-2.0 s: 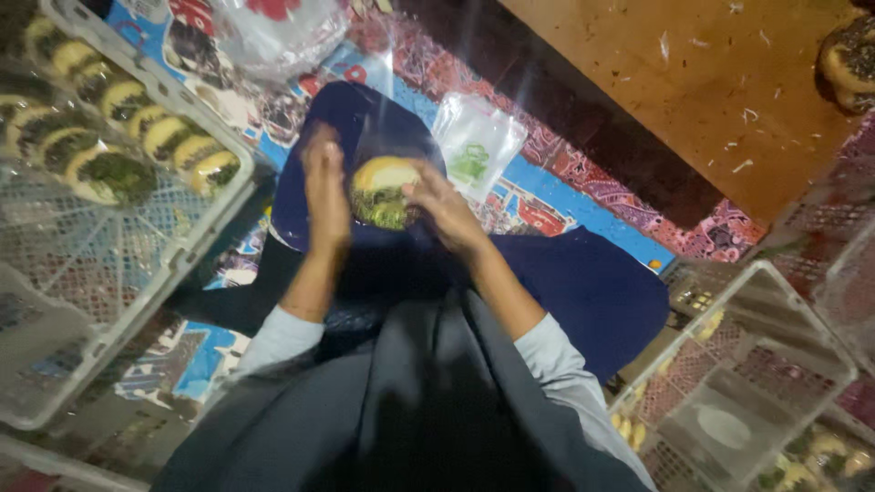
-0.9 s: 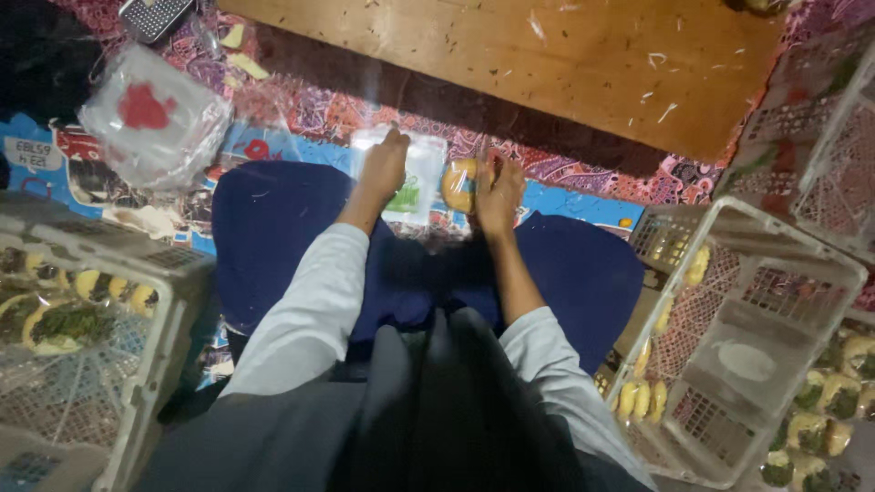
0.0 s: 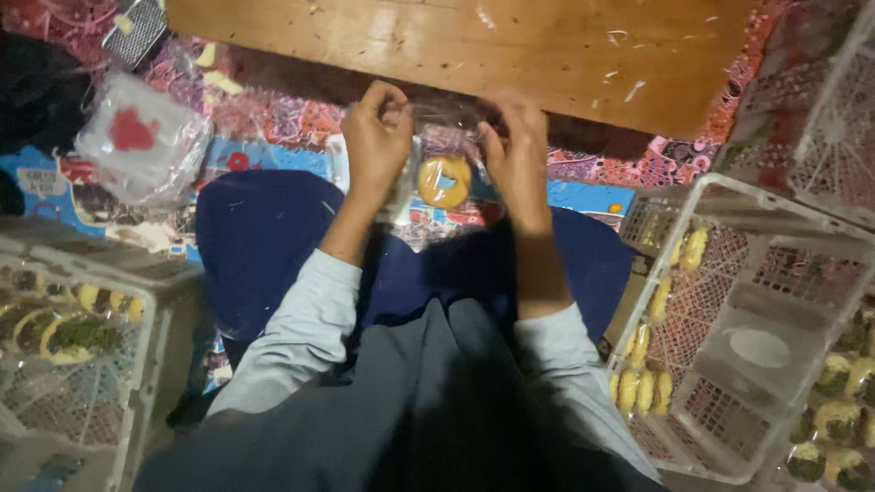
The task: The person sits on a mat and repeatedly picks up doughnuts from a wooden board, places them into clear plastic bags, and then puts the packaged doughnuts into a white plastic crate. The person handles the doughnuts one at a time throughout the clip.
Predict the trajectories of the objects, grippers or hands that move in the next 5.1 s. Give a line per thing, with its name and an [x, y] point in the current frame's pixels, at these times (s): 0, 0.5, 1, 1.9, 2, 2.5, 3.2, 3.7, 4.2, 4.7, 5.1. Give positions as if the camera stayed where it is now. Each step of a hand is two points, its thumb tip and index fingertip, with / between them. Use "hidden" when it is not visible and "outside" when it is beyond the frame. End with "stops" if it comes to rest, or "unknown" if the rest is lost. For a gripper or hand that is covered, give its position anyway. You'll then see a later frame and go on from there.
chocolate and cheese doughnut: hidden hidden outside [509, 152] [537, 176] [532, 100] [554, 47] [554, 47] [554, 47] [554, 47] [562, 53]
clear bag with green logo: [440, 144] [516, 81] outside [415, 37] [445, 19] outside [507, 48] [533, 96] [480, 141] [483, 151] [441, 84]
left hand: [409, 111]/[406, 107] [514, 75]/[498, 19] outside [355, 45]/outside [341, 39]/outside outside [410, 30]/[413, 34] [488, 43]/[502, 37] [456, 123]/[459, 118] [460, 142]/[448, 97] [401, 50]/[419, 40]
right hand: [479, 134]/[482, 112] [524, 124]/[538, 83] outside [488, 178]/[559, 111] [501, 202]/[573, 136] [514, 133]/[565, 80] outside [568, 113]/[561, 111] [521, 159]/[520, 132] [466, 179]/[476, 133] [540, 83]/[619, 43]

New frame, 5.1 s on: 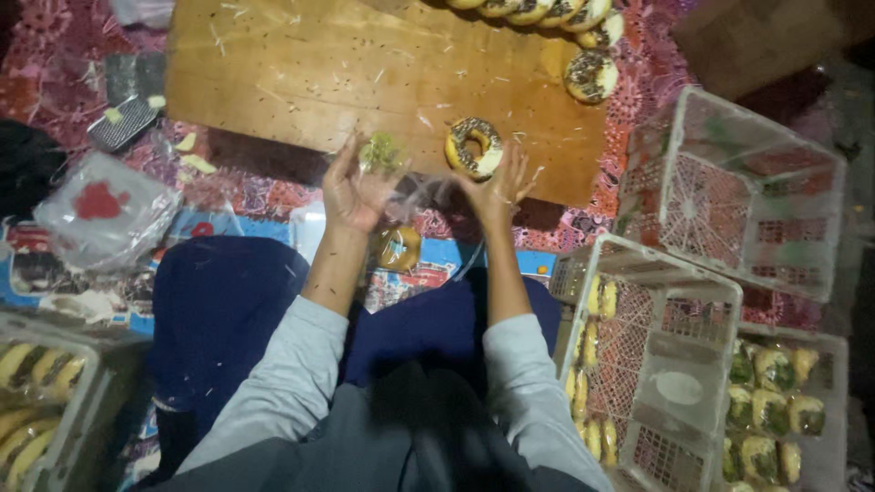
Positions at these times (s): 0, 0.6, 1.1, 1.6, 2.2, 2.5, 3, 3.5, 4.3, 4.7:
chocolate and cheese doughnut: [473, 148] [391, 208] [380, 178] [362, 177] [236, 333] [210, 377] [197, 370] [247, 359] [382, 251] [396, 257]
clear bag with green logo: [381, 167] [329, 158] [367, 160] [357, 173] [231, 331] [199, 371] [191, 365] [245, 359] [382, 251] [396, 257]
clear bag with green logo: [314, 244] [314, 244] [314, 244] [314, 244] [314, 244] [314, 244] [314, 244] [314, 244] [314, 244] [340, 248]
left hand: [348, 142]/[362, 135] [303, 156]/[320, 133] [348, 175]/[367, 142] [337, 178]/[350, 159] [217, 315]/[226, 308] [195, 335]/[201, 325] [188, 356]/[192, 341] [214, 337]/[225, 329] [334, 262]/[327, 256] [333, 240]/[337, 235]
right hand: [460, 170]/[511, 140] [386, 233]/[419, 187] [374, 215]/[408, 167] [365, 207]/[387, 170] [263, 311]/[270, 297] [191, 359]/[179, 348] [289, 302]/[279, 275] [266, 301]/[249, 310] [379, 244]/[385, 235] [387, 219]/[411, 192]

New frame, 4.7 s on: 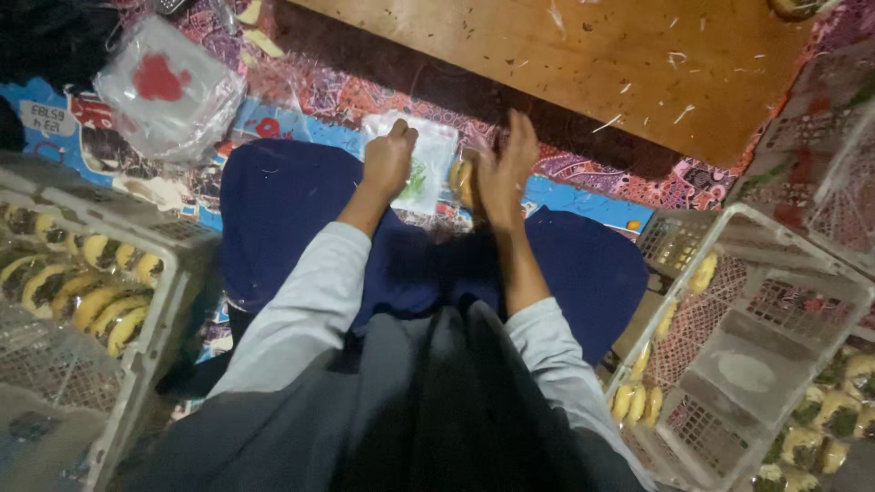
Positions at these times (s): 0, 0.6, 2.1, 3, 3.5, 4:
chocolate and cheese doughnut: hidden hidden [571, 67] [314, 272] [280, 326] [283, 278]
clear bag with green logo: [414, 163] [457, 152] [548, 38] [320, 256] [286, 310] [291, 270]
left hand: [405, 149]/[411, 144] [445, 107]/[446, 82] [469, 4]/outside [287, 241]/[296, 229] [267, 265]/[277, 255] [259, 299]/[260, 272]
right hand: [476, 140]/[514, 113] [490, 147]/[491, 124] [538, 111]/[625, 45] [343, 250]/[353, 227] [265, 296]/[240, 283] [331, 286]/[324, 238]

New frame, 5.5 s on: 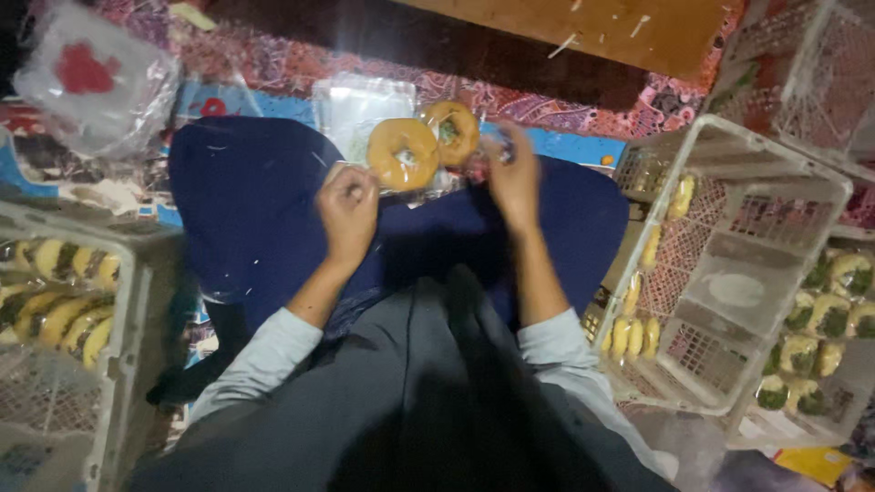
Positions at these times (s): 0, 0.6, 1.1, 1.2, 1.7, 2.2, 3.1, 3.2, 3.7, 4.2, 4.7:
doughnut in clear bag: hidden hidden [438, 145] [435, 145] [481, 170] [666, 312] hidden hidden hidden hidden hidden
chocolate and cheese doughnut: [450, 131] [444, 134] [439, 136] [436, 135] [484, 161] [670, 311] hidden hidden hidden hidden hidden
clear bag with green logo: [450, 131] [444, 134] [439, 136] [436, 135] [484, 161] [670, 311] hidden hidden hidden hidden hidden
chocolate and cheese doughnut: [402, 153] [478, 100] [462, 114] [457, 115] [605, 178] [688, 313] [664, 299] [664, 299] hidden hidden hidden
clear bag with green logo: [402, 156] [478, 103] [462, 114] [457, 115] [605, 178] [688, 313] [664, 299] [664, 299] hidden hidden hidden
clear bag with green logo: [358, 120] [358, 120] [358, 120] [358, 120] [358, 120] [379, 129] [356, 94] [363, 87] outside outside outside
left hand: [370, 172]/[365, 186] [423, 130]/[418, 143] [421, 135]/[399, 119] [423, 139]/[408, 130] [455, 179]/[452, 143] [344, 102]/[342, 92] [325, 54]/[303, 10] [328, 44]/[315, 14] outside outside outside
right hand: [486, 139]/[504, 121] [484, 123]/[489, 105] [440, 122]/[469, 101] [439, 125]/[475, 100] [509, 176]/[511, 133] [665, 305]/[716, 298] [376, 87]/[378, 55] [374, 74]/[366, 42] outside outside outside

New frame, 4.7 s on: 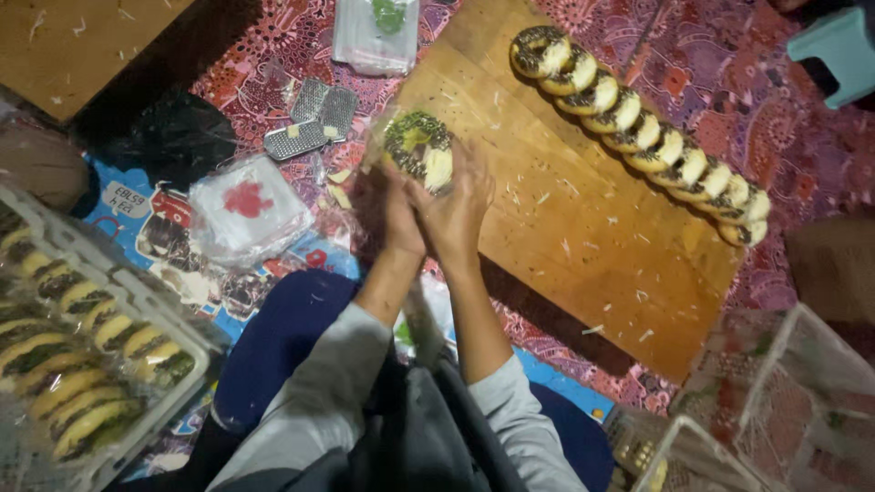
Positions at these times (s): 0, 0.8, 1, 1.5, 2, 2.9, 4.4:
chocolate and cheese doughnut: [420, 149] [308, 396] [309, 395] [322, 368] [331, 342] hidden [477, 357]
clear bag with green logo: [413, 145] [299, 398] [300, 400] [315, 376] [328, 347] hidden [477, 357]
chocolate and cheese doughnut: [540, 53] hidden hidden hidden hidden hidden [421, 168]
clear bag with green logo: [432, 314] [432, 314] [432, 314] [432, 314] [432, 314] [440, 319] [336, 145]
left hand: [383, 170]/[399, 144] [279, 355]/[290, 347] [288, 358]/[299, 348] [285, 370]/[275, 350] [288, 349]/[283, 365] [450, 313]/[447, 290] [298, 141]/[329, 115]
right hand: [402, 182]/[453, 137] [287, 395]/[291, 386] [295, 372]/[287, 354] [343, 375]/[343, 348] [372, 345]/[372, 354] [459, 303]/[462, 299] [426, 208]/[450, 155]

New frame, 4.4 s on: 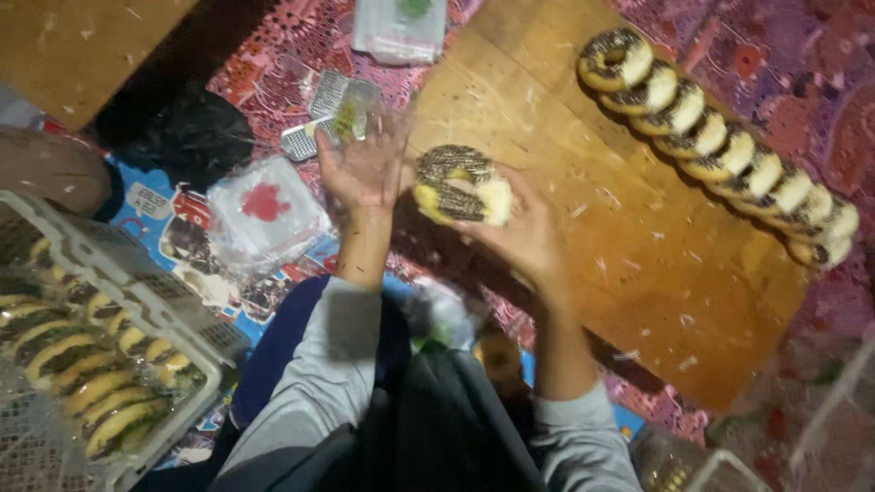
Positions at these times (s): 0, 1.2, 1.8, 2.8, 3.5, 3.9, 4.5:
chocolate and cheese doughnut: [462, 187] [325, 430] [349, 396] [481, 353] hidden hidden [496, 369]
clear bag with green logo: [361, 137] [320, 432] [346, 403] [481, 355] hidden hidden [496, 369]
clear bag with green logo: [440, 317] [440, 317] [440, 317] [452, 322] [450, 323] [483, 276] [408, 171]
left hand: [321, 135]/[354, 106] [308, 379]/[316, 368] [298, 396]/[299, 373] [444, 330]/[446, 318] [450, 302]/[444, 265] [480, 342]/[480, 322] [376, 143]/[413, 136]
right hand: [459, 217]/[488, 157] [309, 421]/[299, 400] [365, 402]/[359, 374] [500, 345]/[507, 333] [478, 330]/[483, 318] [482, 321]/[506, 285] [602, 96]/[669, 41]

